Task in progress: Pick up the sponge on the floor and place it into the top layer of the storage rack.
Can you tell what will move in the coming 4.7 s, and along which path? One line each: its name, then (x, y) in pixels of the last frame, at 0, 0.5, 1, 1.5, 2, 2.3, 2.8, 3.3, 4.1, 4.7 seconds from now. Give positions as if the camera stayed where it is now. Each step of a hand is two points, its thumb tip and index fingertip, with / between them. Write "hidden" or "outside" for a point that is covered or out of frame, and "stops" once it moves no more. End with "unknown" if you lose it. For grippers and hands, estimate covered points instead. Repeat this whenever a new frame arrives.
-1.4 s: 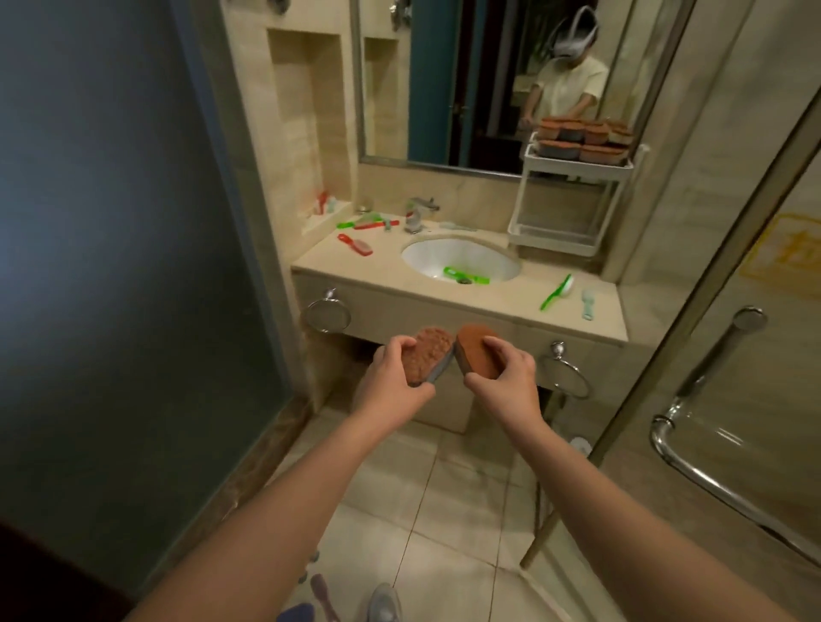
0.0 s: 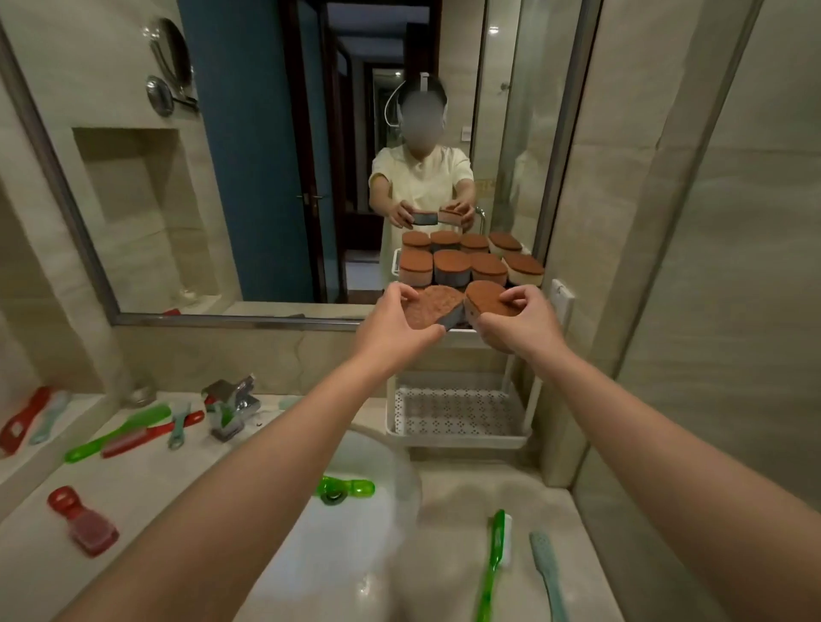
brown-topped blue oval sponge: (434, 307) (447, 278) (453, 286) (432, 285) (432, 285) hidden hidden hidden hidden hidden
brown-topped tan oval sponge: (489, 301) (496, 283) (491, 291) (497, 295) (497, 295) hidden hidden hidden hidden hidden
left hand: (448, 325)/(419, 294) (437, 280)/(438, 261) (440, 288)/(443, 274) (393, 295)/(393, 268) (207, 411)/(199, 383) (19, 587)/outside unknown
right hand: (478, 320)/(497, 297) (504, 292)/(501, 270) (512, 291)/(494, 280) (435, 288)/(427, 264) (242, 399)/(229, 372) (73, 541)/(64, 504) outside unknown

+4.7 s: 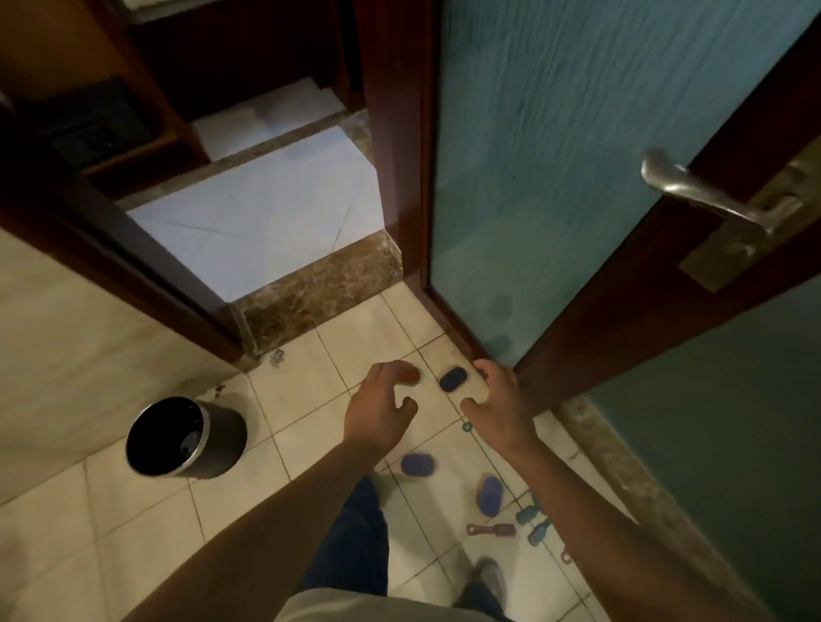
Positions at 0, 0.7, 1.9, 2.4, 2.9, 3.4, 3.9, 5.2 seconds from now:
brown-topped dark blue oval sponge: (408, 376) (408, 376) (413, 372) (418, 378) (444, 366) (497, 372) (636, 508) hidden
brown oval sponge with dark underside: (453, 378) (453, 378) (452, 377) (438, 386) (467, 386) (506, 409) (637, 584) hidden
left hand: (413, 403)/(421, 369) (397, 351)/(401, 331) (410, 382)/(411, 360) (421, 388)/(411, 369) (444, 380)/(440, 352) (486, 392)/(507, 344) (575, 514)/(670, 488) unknown
right hand: (465, 400)/(473, 362) (432, 363)/(449, 347) (436, 384)/(443, 375) (436, 384)/(446, 382) (454, 383)/(474, 375) (472, 413)/(512, 401) (586, 559)/(659, 585) unknown

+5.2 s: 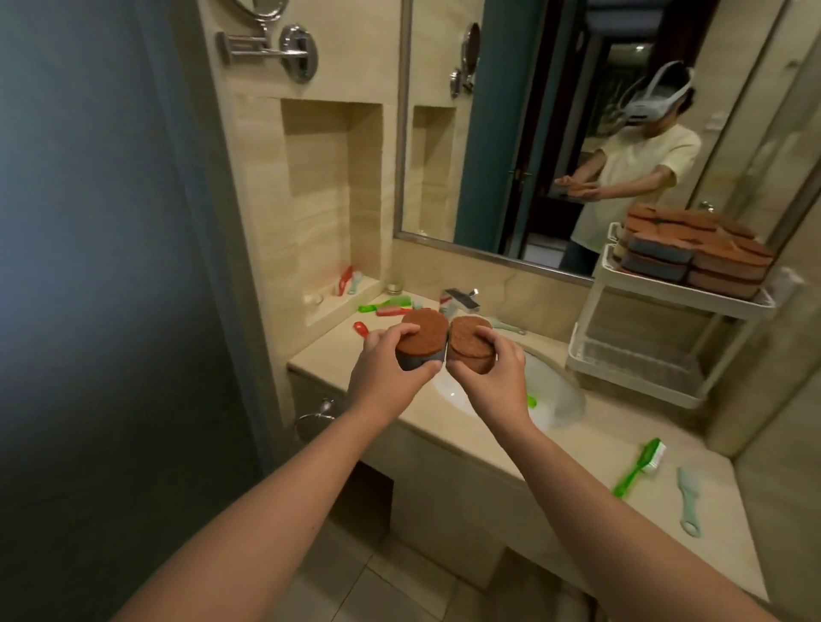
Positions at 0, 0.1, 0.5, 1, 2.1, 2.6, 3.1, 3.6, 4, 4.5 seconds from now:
brown-topped dark blue oval sponge: (422, 337) (446, 323) (520, 265) (578, 224) (655, 206) (656, 204) (652, 204) hidden hidden hidden
brown oval sponge with dark underside: (471, 342) (491, 331) (559, 276) (620, 237) (685, 213) (686, 207) (684, 209) hidden hidden hidden
left hand: (440, 358)/(419, 323) (462, 346)/(444, 313) (523, 291)/(521, 260) (583, 248)/(582, 225) (653, 221)/(649, 205) (647, 214)/(637, 197) (529, 228)/(530, 214) (393, 296)/(389, 280) (295, 390)/(287, 373) outside/(86, 618)
right hand: (450, 361)/(475, 327) (473, 349)/(493, 317) (545, 297)/(567, 268) (606, 253)/(633, 231) (675, 222)/(688, 214) (670, 214)/(678, 199) (551, 218)/(551, 199) (415, 285)/(408, 270) (317, 373)/(302, 354) (153, 578)/(120, 556)

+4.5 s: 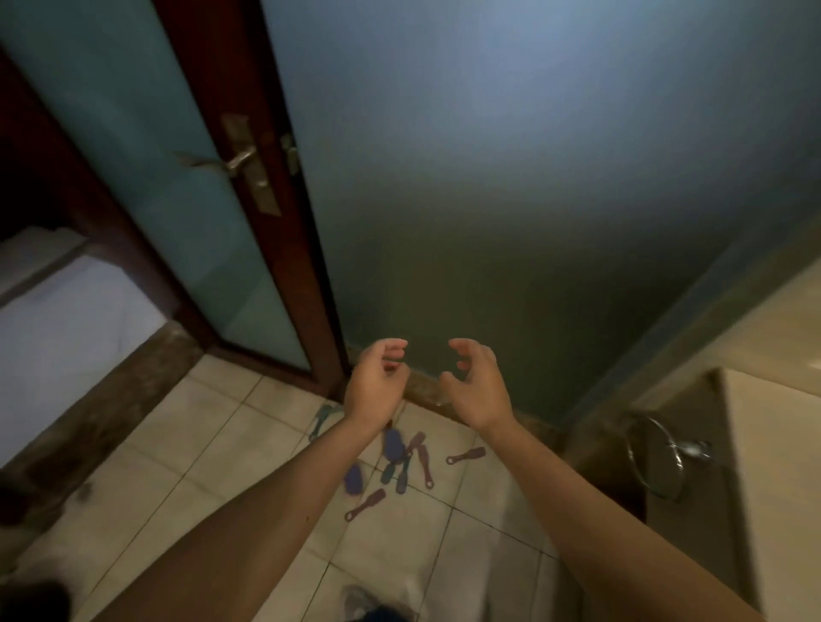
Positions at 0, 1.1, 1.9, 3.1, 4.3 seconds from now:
purple and brown oval sponge: hidden (278, 489) (278, 489) (320, 473) (370, 405)
purple and brown oval sponge: (353, 478) (353, 478) (353, 478) (352, 472) (390, 422)
left hand: (403, 366)/(407, 346) (226, 426)/(217, 410) (269, 492)/(263, 474) (318, 457)/(323, 471) (371, 404)/(366, 403)
right hand: (440, 372)/(447, 340) (259, 396)/(256, 377) (284, 476)/(283, 460) (337, 482)/(345, 459) (382, 415)/(402, 411)

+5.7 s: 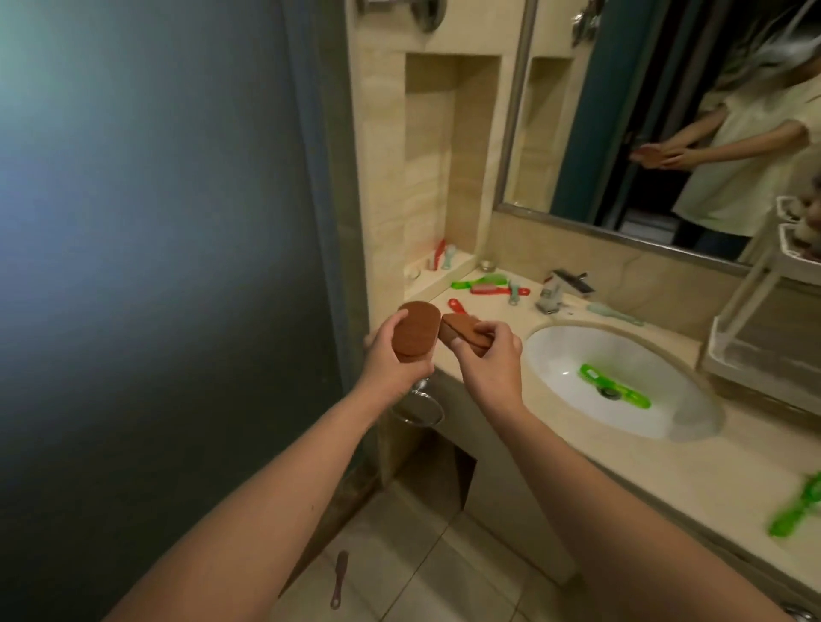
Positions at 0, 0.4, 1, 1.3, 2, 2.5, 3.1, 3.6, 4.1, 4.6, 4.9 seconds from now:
purple and brown oval sponge: (416, 331) (539, 267) (682, 222) (758, 199) outside outside outside outside outside hidden hidden
purple and brown oval sponge: (464, 333) (592, 270) (747, 227) outside outside outside outside outside hidden hidden hidden
left hand: (435, 363)/(408, 310) (559, 287)/(542, 254) (706, 236)/(689, 208) (771, 218)/(764, 183) outside outside outside outside (656, 199)/(660, 181) (480, 307)/(479, 285) (386, 374)/(383, 350)
right hand: (455, 338)/(472, 325) (586, 284)/(600, 262) (737, 238)/(756, 215) (816, 216)/outside outside outside outside outside (686, 197)/(688, 174) (503, 292)/(494, 272) (408, 357)/(397, 336)

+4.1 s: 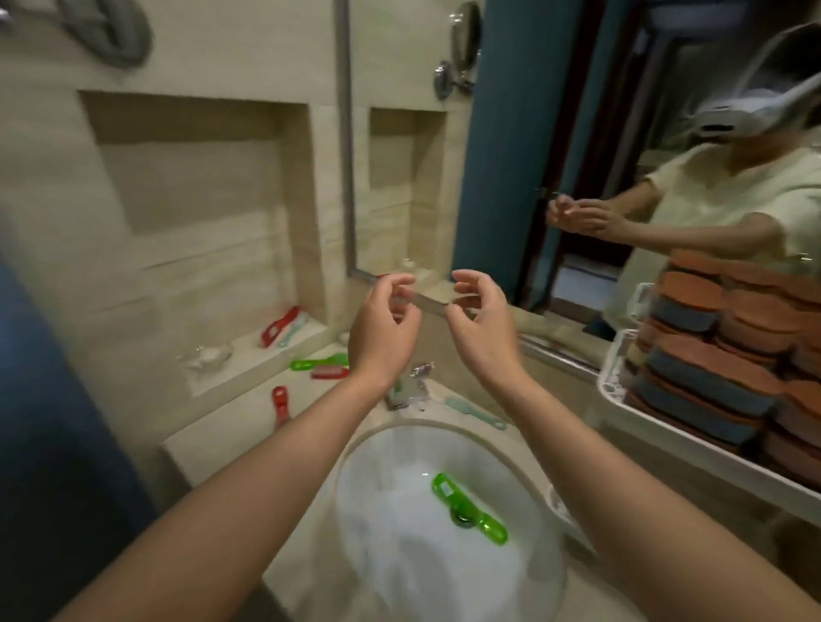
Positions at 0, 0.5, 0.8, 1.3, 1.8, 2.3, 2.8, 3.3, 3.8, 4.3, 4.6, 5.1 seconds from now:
left hand: (411, 307)/(416, 282) (118, 476)/(120, 440) outside outside outside outside outside outside outside outside outside outside
right hand: (450, 308)/(450, 275) (172, 445)/(175, 408) outside outside outside outside outside outside outside outside outside outside

